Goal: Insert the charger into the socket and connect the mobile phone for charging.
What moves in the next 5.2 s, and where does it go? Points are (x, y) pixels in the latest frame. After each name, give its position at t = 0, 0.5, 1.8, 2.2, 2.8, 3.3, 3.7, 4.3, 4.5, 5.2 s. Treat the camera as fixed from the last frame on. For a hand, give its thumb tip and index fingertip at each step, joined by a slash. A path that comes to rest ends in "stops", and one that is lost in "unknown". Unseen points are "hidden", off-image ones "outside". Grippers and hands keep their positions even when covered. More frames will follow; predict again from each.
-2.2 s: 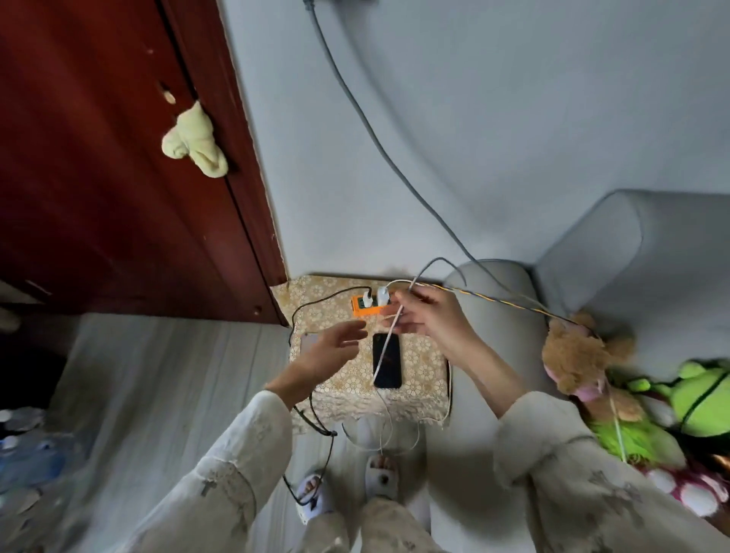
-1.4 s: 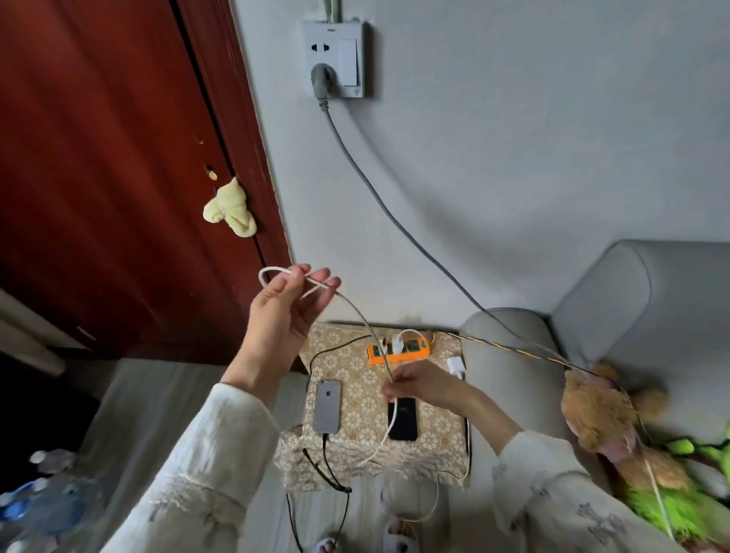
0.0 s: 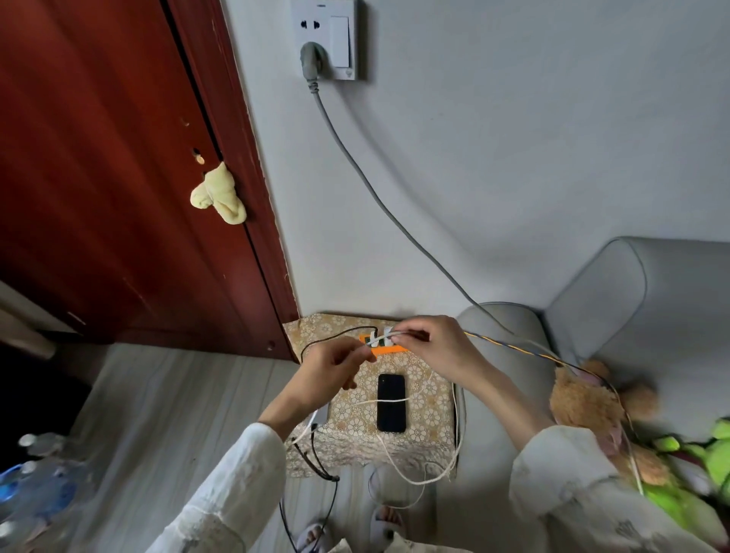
white charging cable: (382, 337) (383, 307) (403, 370) (401, 400) (384, 409) (380, 423) (380, 425) (382, 421) (381, 421) (407, 372)
black phone with red emblem: (391, 402) (391, 402) (391, 402) (391, 402) (391, 402) (390, 399) (389, 400) (369, 400) (369, 400) (362, 400)
left hand: (368, 346)/(374, 356) (336, 337)/(341, 345) (377, 399)/(383, 405) (363, 324)/(378, 333) (353, 391)/(365, 385) (346, 433)/(353, 429) (343, 430)/(348, 424) (352, 414)/(355, 414) (352, 415)/(353, 417) (347, 426)/(350, 435)
right hand: (390, 335)/(385, 334) (436, 327)/(428, 340) (432, 306)/(426, 306) (384, 367)/(378, 372) (386, 421)/(382, 426) (374, 401)/(410, 389) (373, 401)/(397, 398) (363, 387)/(368, 400) (361, 388)/(367, 400) (349, 398)/(359, 405)

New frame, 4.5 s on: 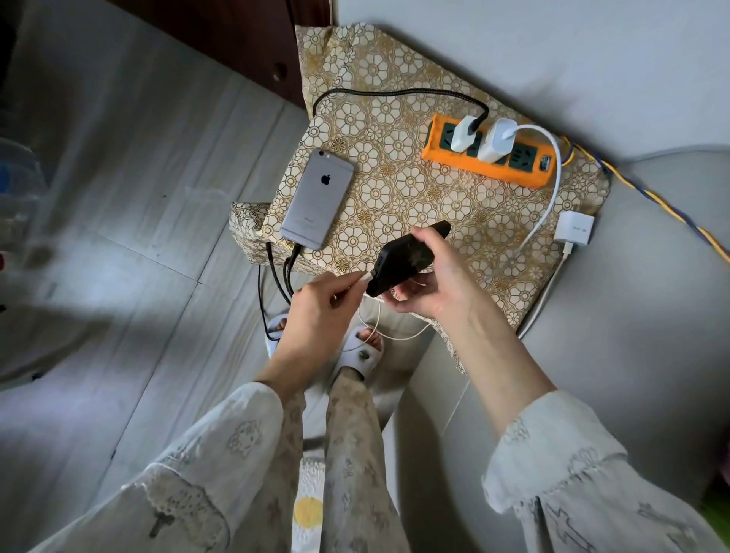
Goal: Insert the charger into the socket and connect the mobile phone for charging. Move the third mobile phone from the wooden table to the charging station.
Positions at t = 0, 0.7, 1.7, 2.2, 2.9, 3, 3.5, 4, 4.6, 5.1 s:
white charging cable: (415, 316) (519, 248) (320, 343) stops
black phone with red emblem: (406, 259) (395, 256) (378, 226) stops
left hand: (364, 279)/(365, 283) (349, 291)/(349, 304) (278, 267)/(302, 221) (267, 269)/(296, 234) outside outside unknown
right hand: (400, 231)/(403, 254) (371, 241)/(385, 257) (344, 222)/(408, 219) (359, 249)/(366, 252) outside outside unknown

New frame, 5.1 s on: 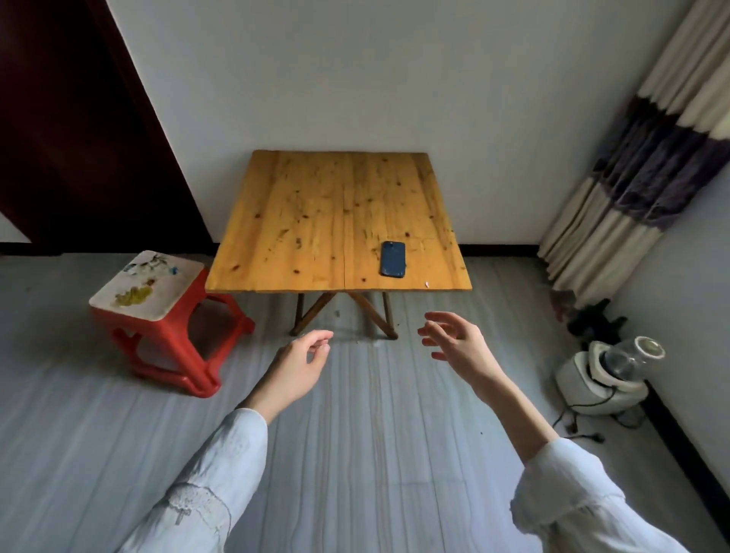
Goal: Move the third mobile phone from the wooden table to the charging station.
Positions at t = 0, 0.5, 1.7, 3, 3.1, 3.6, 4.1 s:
dark blue iPhone: (392, 259) (392, 259) (392, 263) outside outside hidden hidden
left hand: (324, 345)/(333, 334) (351, 278)/(350, 269) (350, 280)/(339, 256) (652, 460)/(657, 465) outside unknown
right hand: (427, 321)/(423, 313) (411, 253)/(410, 255) (381, 264)/(405, 266) outside outside unknown

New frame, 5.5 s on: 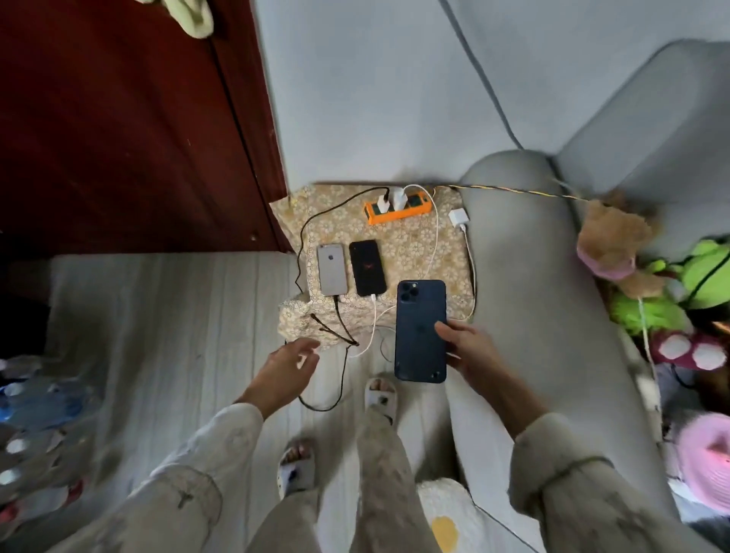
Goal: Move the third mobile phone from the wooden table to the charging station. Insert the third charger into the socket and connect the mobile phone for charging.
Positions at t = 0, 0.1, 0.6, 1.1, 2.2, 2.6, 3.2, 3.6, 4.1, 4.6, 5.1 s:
dark blue iPhone: (420, 331) (419, 299) (403, 260) stops
white square charger adapter: (459, 217) (459, 217) (459, 217) (459, 217) (448, 199) (422, 192) (415, 195) stops
off-white charging cable: (474, 285) (474, 285) (474, 285) (474, 285) (475, 287) (477, 272) (477, 266) (470, 267) (475, 266) (471, 306) (458, 297)
left hand: (316, 354)/(320, 344) (332, 327)/(334, 317) (367, 284)/(358, 260) (376, 288)/(363, 251) (376, 287)/(363, 248) (376, 288)/(363, 248) (376, 288)/(363, 247) (377, 288)/(362, 248) (376, 287)/(363, 247) (375, 287)/(363, 252) (443, 333)/(436, 302)
right hand: (433, 326)/(428, 322) (430, 294)/(425, 291) (413, 257)/(405, 253) (411, 255)/(407, 256) (447, 210)/(451, 194) (433, 191)/(424, 183) (419, 201)/(416, 186) (414, 200)/(414, 192) (415, 206)/(419, 184) (464, 288)/(462, 295) (466, 265)/(463, 272)

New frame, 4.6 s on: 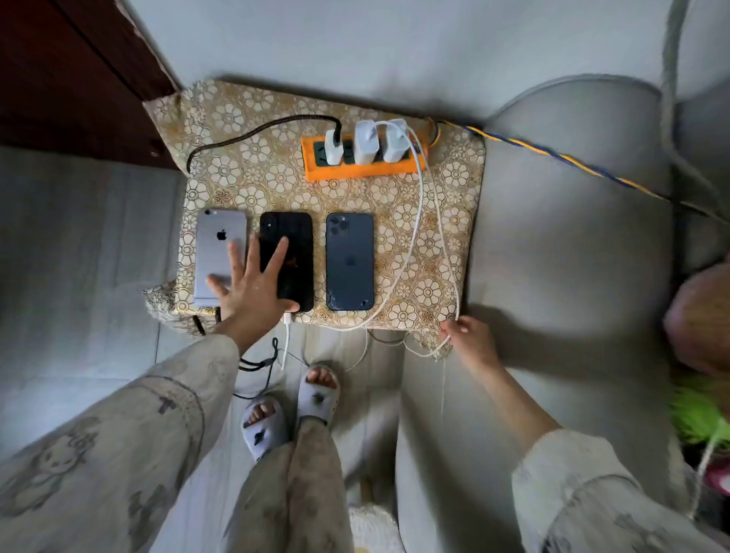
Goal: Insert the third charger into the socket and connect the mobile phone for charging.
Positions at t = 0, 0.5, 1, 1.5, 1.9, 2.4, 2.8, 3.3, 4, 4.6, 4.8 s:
off-white charging cable: (454, 323) (432, 381) (386, 489) (542, 445) outside outside outside (465, 389) (415, 303) (436, 301) (426, 305)
left hand: (295, 300)/(282, 235) (366, 466)/(373, 391) (362, 425)/(399, 470) (170, 321)/(235, 337) outside outside outside (304, 363)/(319, 350) (362, 273)/(321, 244) (382, 274)/(319, 255) (372, 258)/(360, 262)
right hand: (445, 322)/(440, 329) (445, 353)/(432, 372) (497, 448)/(404, 432) (583, 519)/outside outside/(620, 548) (714, 494)/(687, 455) (690, 376)/(698, 390) (454, 310)/(436, 309) (410, 248)/(406, 249) (452, 255)/(440, 256) (453, 264)/(441, 264)

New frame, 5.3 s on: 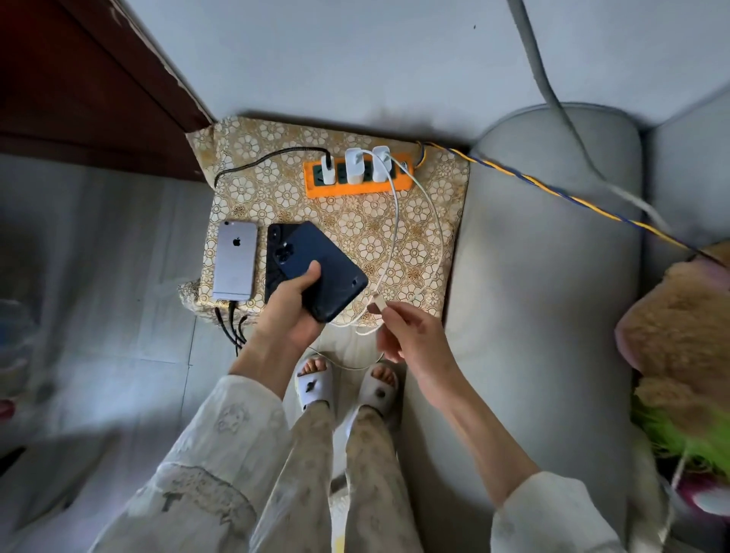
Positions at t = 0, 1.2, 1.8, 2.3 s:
white charging cable: (384, 271) (384, 271) (384, 271) (346, 277)
dark blue iPhone: (321, 271) (347, 278) (403, 310) (388, 275)
off-white charging cable: (370, 332) (422, 378) (400, 420) (383, 361)
left hand: (324, 262)/(332, 255) (349, 285)/(353, 274) (374, 304)/(377, 301) (334, 299)/(328, 300)
right hand: (381, 311)/(367, 314) (383, 336)/(374, 346) (417, 318)/(410, 316) (402, 284)/(392, 281)

